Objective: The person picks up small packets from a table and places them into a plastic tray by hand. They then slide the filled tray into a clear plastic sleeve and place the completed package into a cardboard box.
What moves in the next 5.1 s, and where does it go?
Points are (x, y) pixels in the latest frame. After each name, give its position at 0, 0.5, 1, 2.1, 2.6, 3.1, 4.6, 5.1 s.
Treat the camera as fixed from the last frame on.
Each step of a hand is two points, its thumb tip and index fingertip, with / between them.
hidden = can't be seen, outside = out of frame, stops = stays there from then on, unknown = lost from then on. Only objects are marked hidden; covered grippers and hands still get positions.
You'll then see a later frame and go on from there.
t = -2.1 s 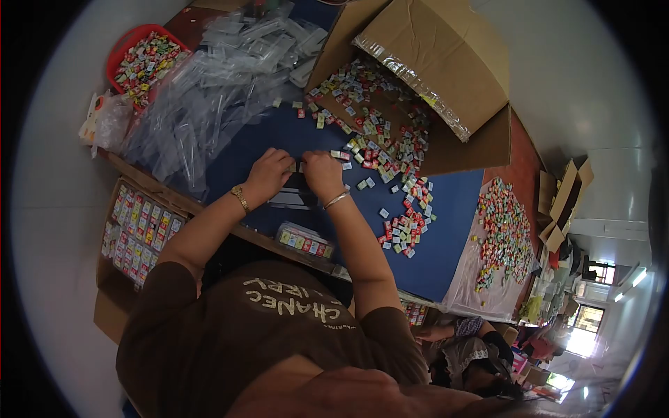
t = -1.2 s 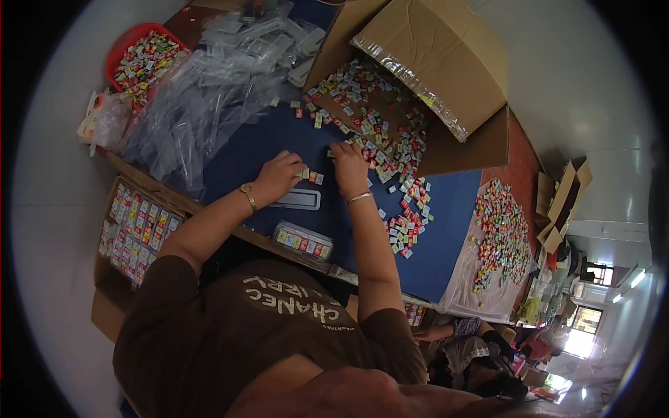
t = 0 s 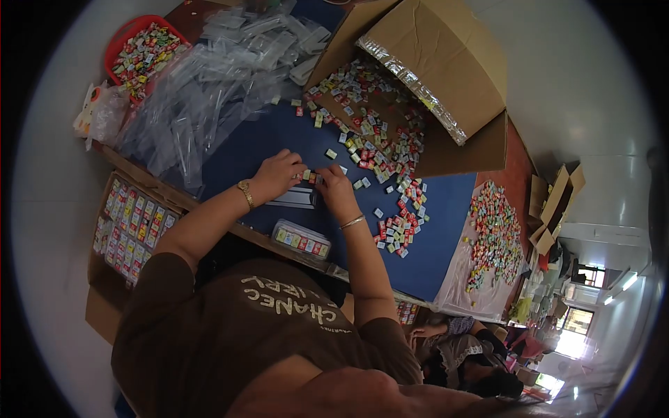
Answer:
clear plastic tray: (291, 198) (291, 198) (291, 198) (287, 201) (302, 225) (301, 188) (301, 240) (303, 241)
row of small colorful packets: (306, 176) (313, 178) (304, 182) (287, 200) (302, 225) (301, 189) (302, 240) (303, 242)
left hand: (295, 182)/(305, 168) (296, 184)/(305, 171) (292, 186)/(298, 175) (263, 206)/(271, 183) (278, 233)/(288, 211) (280, 197)/(287, 177) (284, 242)/(292, 228) (282, 250)/(299, 216)
right hand: (317, 188)/(317, 171) (329, 186)/(330, 173) (319, 192)/(316, 177) (308, 213)/(307, 198) (324, 244)/(327, 232) (321, 208)/(323, 195) (318, 258)/(322, 248) (316, 260)/(325, 224)

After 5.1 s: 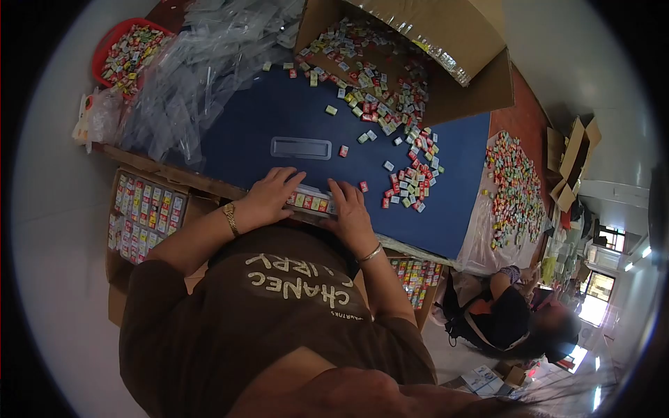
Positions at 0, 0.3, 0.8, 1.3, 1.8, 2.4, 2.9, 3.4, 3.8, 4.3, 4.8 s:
clear plastic tray: (310, 202) (311, 202) (313, 194) (317, 192) (323, 195) stops
clear plastic tray: (301, 148) (301, 148) (301, 148) (302, 144) (286, 143) (304, 150) stops
row of small colorful packets: (310, 203) (311, 203) (313, 194) (316, 192) (323, 195) stops
row of small colorful packets: hidden hidden hidden hidden hidden (337, 129) (326, 134) stops
left hand: (289, 213)/(303, 175) (293, 210)/(305, 176) (301, 203)/(312, 167) (288, 157)/(295, 131) (271, 153)/(275, 128) (311, 127)/(316, 114) (312, 136)/(315, 125) (318, 137)/(321, 125) (322, 129)/(326, 119) (308, 135)/(314, 122) (315, 141)/(320, 129)
right hand: (327, 220)/(331, 180) (327, 219)/(332, 184) (327, 208)/(328, 177) (325, 211)/(333, 175) (342, 132)/(349, 112) (348, 119)/(350, 104) (338, 143)/(339, 132) (332, 144)/(336, 134) (343, 152)/(345, 142) (341, 141)/(338, 127) (339, 149)/(338, 136)

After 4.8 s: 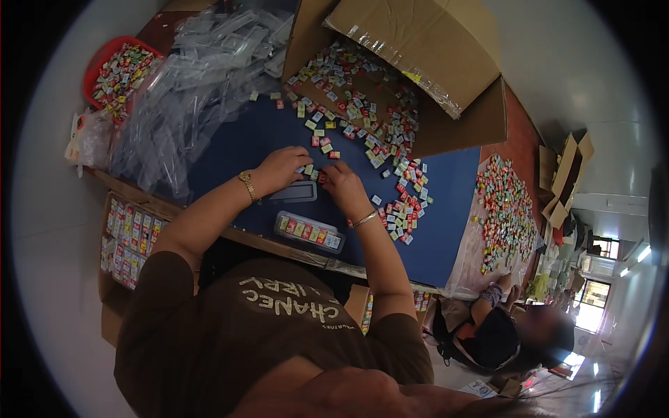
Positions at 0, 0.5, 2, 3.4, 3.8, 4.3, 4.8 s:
right hand: (326, 184)/(324, 170) (336, 172)/(337, 161) (331, 187)/(333, 170) (358, 162)/(359, 154) (336, 176)/(344, 169) (378, 173)/(382, 167) (352, 179)/(354, 170)

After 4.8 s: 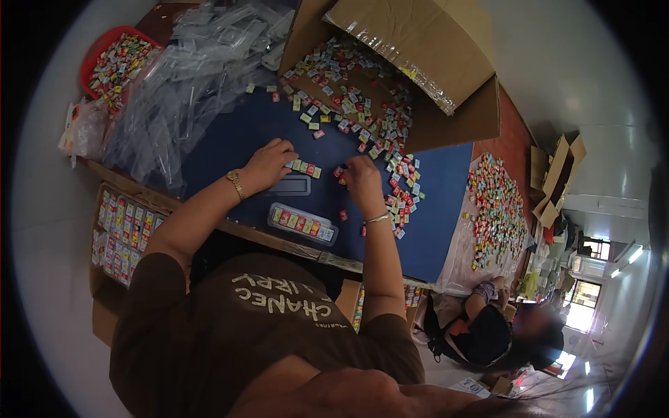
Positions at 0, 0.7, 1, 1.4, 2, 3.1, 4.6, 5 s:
clear plastic tray: (283, 185) (283, 185) (283, 185) (283, 185) (279, 186) (304, 225) (313, 216) (127, 256)
clear plastic tray of packets: hidden hidden hidden hidden hidden hidden (307, 228) (129, 267)
row of small colorful packets: (304, 167) (303, 168) (304, 168) (303, 165) (280, 186) (304, 224) (317, 212) (127, 255)
left hand: (287, 172)/(295, 158) (286, 170)/(294, 158) (285, 171)/(294, 157) (286, 169)/(294, 159) (260, 192)/(264, 181) (281, 232)/(293, 212) (293, 220)/(295, 214) (122, 272)/(114, 269)
right hand: (346, 173)/(347, 164) (332, 164)/(338, 157) (321, 181)/(323, 168) (317, 174)/(314, 162) (305, 190)/(303, 180) (325, 245)/(325, 224) (312, 229)/(309, 218) (216, 239)/(194, 217)

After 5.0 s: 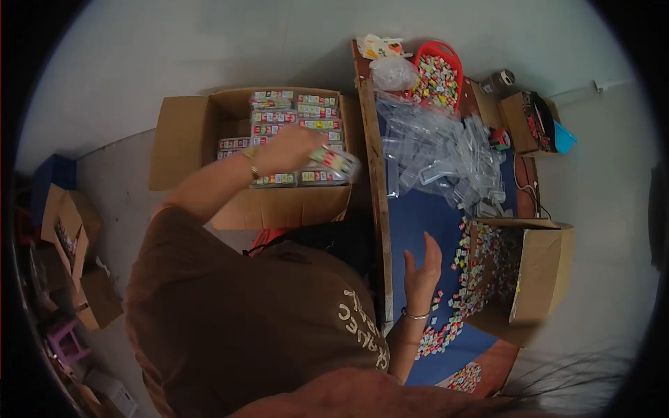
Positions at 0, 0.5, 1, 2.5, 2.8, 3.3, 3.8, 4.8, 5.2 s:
clear plastic tray: (332, 160) (236, 123) (242, 124) (246, 137) (248, 137) (234, 128) hidden hidden hidden
clear plastic tray of packets: (330, 167) (235, 128) (242, 128) hidden hidden hidden hidden hidden hidden
clear plastic tray: hidden hidden hidden hidden hidden hidden (497, 213) (485, 270) (487, 276)
row of small colorful packets: (332, 159) (236, 123) (242, 123) (248, 136) (249, 137) (234, 128) hidden hidden hidden
left hand: (316, 156)/(321, 147) (222, 116)/(226, 112) (229, 121)/(233, 118) (251, 132)/(242, 137) (252, 128)/(245, 134) (218, 100)/(222, 100) (439, 206)/(441, 202) (409, 277)/(428, 268) (408, 276)/(428, 268)
right hand: (408, 253)/(427, 233) (383, 241)/(389, 226) (380, 245)/(383, 231) (378, 247)/(377, 237) (377, 249)/(376, 240) (388, 258)/(388, 250) (393, 276)/(395, 271) (502, 237)/(513, 240) unknown

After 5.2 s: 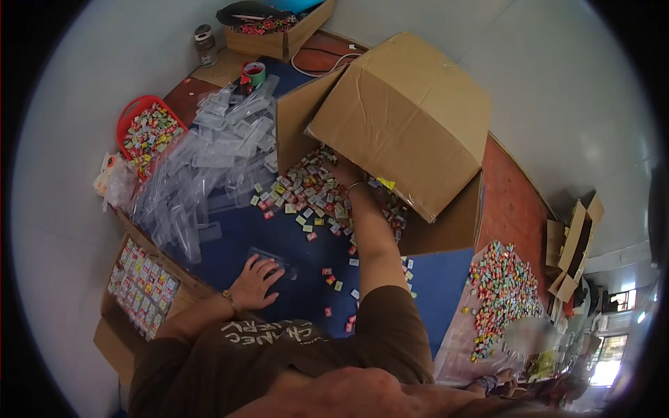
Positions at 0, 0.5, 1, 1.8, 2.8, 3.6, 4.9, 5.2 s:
clear plastic tray: (272, 263) (284, 341) (277, 346) stops
row of small colorful packets: hidden hidden hidden (325, 271) (319, 288) (296, 286) (301, 290) (300, 291)
left hand: (274, 296)/(281, 271) (293, 312)/(299, 299) (299, 256)/(299, 228) (311, 274)/(317, 266) (307, 290)/(315, 282) (289, 289)/(294, 281) (281, 294)/(278, 282) (283, 299)/(289, 280)

